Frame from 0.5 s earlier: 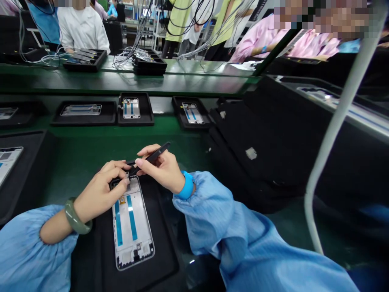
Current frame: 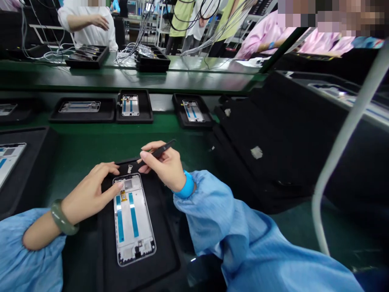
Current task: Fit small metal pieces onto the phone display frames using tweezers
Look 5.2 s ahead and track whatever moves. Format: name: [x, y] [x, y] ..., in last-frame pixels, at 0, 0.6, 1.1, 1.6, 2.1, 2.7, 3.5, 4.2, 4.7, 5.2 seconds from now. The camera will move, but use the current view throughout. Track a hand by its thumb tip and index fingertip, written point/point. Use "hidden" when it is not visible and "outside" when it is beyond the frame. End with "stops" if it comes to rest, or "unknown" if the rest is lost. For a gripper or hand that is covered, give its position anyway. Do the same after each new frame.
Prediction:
black tweezers: [157, 152] [137, 160] [136, 161] [136, 162] [141, 151] [133, 161] [122, 176] [132, 164] stops
left hand: [121, 186]/[120, 177] [114, 205]/[117, 189] [114, 205]/[117, 189] [113, 203]/[120, 186] [115, 200]/[123, 185] stops
right hand: [138, 156]/[140, 151] [123, 165]/[125, 162] [122, 167]/[124, 162] [122, 167]/[123, 163] [125, 155]/[128, 150] [122, 167]/[119, 160] [118, 176]/[111, 171] [121, 168]/[119, 164] stops

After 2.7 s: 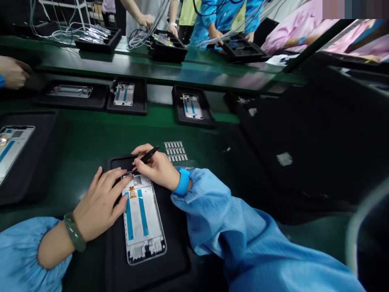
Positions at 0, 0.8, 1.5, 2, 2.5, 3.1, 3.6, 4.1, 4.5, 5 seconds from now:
black tweezers: [147, 157] [134, 171] [146, 159] [144, 160] [144, 159] [141, 160] [146, 156] [143, 148] [141, 144] [142, 93]
black tray with phone display frame: [144, 217] [144, 217] [144, 217] [144, 217] [144, 217] [144, 217] [144, 217] [144, 217] [144, 202] [166, 93]
taped black tray with phone display frame: [126, 95] [126, 95] [126, 95] [126, 95] [126, 95] [126, 95] [126, 95] [126, 95] [96, 89] [78, 63]
left hand: [124, 195]/[133, 177] [124, 197]/[132, 179] [125, 195]/[134, 178] [125, 194]/[134, 177] [125, 196]/[134, 178] [125, 195]/[134, 177] [125, 195]/[133, 178] [126, 191]/[135, 171] [103, 114]/[101, 106] [76, 97]/[70, 89]
right hand: [135, 161]/[132, 154] [131, 170]/[124, 165] [134, 163]/[132, 158] [134, 163]/[131, 158] [133, 162]/[132, 159] [131, 164]/[130, 161] [136, 160]/[134, 157] [152, 147]/[145, 144] [142, 147]/[142, 144] [141, 98]/[146, 103]

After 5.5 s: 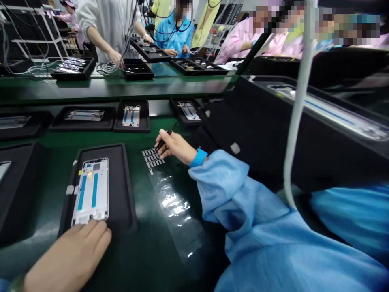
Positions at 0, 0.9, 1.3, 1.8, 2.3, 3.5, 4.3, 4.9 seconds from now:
black tweezers: [163, 141] [167, 158] [171, 158] [169, 157] [168, 156] [126, 157] [111, 165] [111, 165]
clear sheet of small metal pieces: [153, 158] [152, 160] [152, 162] [151, 162] [151, 163] [160, 155] stops
taped black tray with phone display frame: [95, 191] [118, 224] stops
left hand: [89, 245]/[109, 243] [156, 179]/[154, 174] [153, 173]/[152, 176] [150, 173]/[150, 176] [151, 175]/[153, 162] [110, 191]/[109, 181] [103, 211]/[102, 193] [103, 212]/[103, 193]
right hand: [159, 131]/[158, 140] [156, 156]/[160, 159] [162, 154]/[166, 158] [159, 155]/[161, 158] [159, 155]/[160, 155] [111, 164]/[114, 161] [100, 175]/[103, 173] [100, 176]/[102, 172]

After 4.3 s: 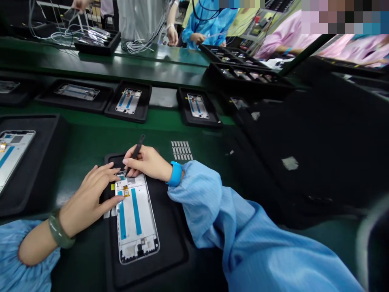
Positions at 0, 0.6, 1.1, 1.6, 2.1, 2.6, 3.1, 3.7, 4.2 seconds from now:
right hand: [123, 161]/[126, 159] [122, 162]/[125, 159] [122, 167]/[123, 164] [128, 155]/[132, 153] [123, 161]/[125, 156] [123, 161]/[126, 156] [123, 162]/[126, 157] [123, 164]/[124, 160] [123, 166]/[123, 164]

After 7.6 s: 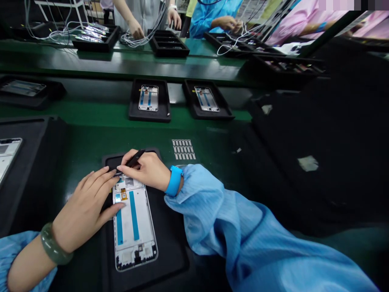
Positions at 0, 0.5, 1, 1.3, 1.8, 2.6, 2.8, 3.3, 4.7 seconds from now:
black tweezers: [133, 160] [131, 162] [137, 156] [132, 163] [132, 161] [137, 161] [141, 156] [146, 145] [218, 145]
taped black tray with phone display frame: [136, 222] [136, 222] [136, 222] [136, 222] [136, 222] [136, 222] [136, 222] [134, 218] [217, 96]
black tray with phone display frame: [150, 99] [150, 99] [150, 99] [150, 99] [150, 99] [150, 99] [150, 99] [150, 99] [144, 215]
left hand: [122, 206]/[120, 180] [123, 205]/[121, 179] [122, 203]/[123, 178] [121, 201]/[125, 180] [120, 200]/[125, 180] [120, 199]/[125, 179] [121, 199]/[126, 180] [112, 125]/[116, 115] [156, 284]/[157, 264]
right hand: [119, 167]/[122, 167] [118, 169]/[122, 167] [125, 162]/[127, 163] [121, 168]/[122, 167] [120, 166]/[123, 165] [122, 167]/[124, 167] [126, 159]/[128, 159] [143, 156]/[142, 143] [207, 141]/[201, 146]

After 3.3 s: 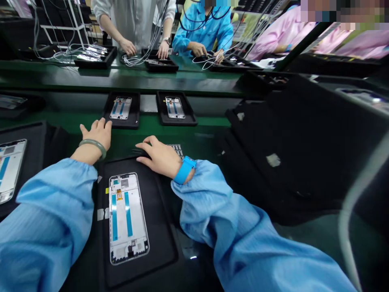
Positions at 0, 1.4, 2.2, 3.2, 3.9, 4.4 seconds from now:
black tweezers: [140, 151] [202, 149] [202, 164] [208, 164] [234, 152] [193, 147]
clear sheet of small metal pieces: [177, 151] [177, 151] [187, 176] [188, 183] [178, 154] [167, 150]
taped black tray with phone display frame: [129, 217] [190, 109] stops
black tray with phone display frame: [122, 109] [139, 213] [145, 224] stops
left hand: [109, 134]/[113, 124] [150, 275]/[151, 258] [186, 171]/[182, 174] [191, 175]/[178, 174] [181, 169]/[182, 154] [173, 168]/[173, 156]
right hand: [138, 161]/[137, 149] [193, 145]/[188, 150] [186, 165]/[185, 168] [191, 171]/[188, 167] [241, 140]/[216, 148] [184, 145]/[186, 147]

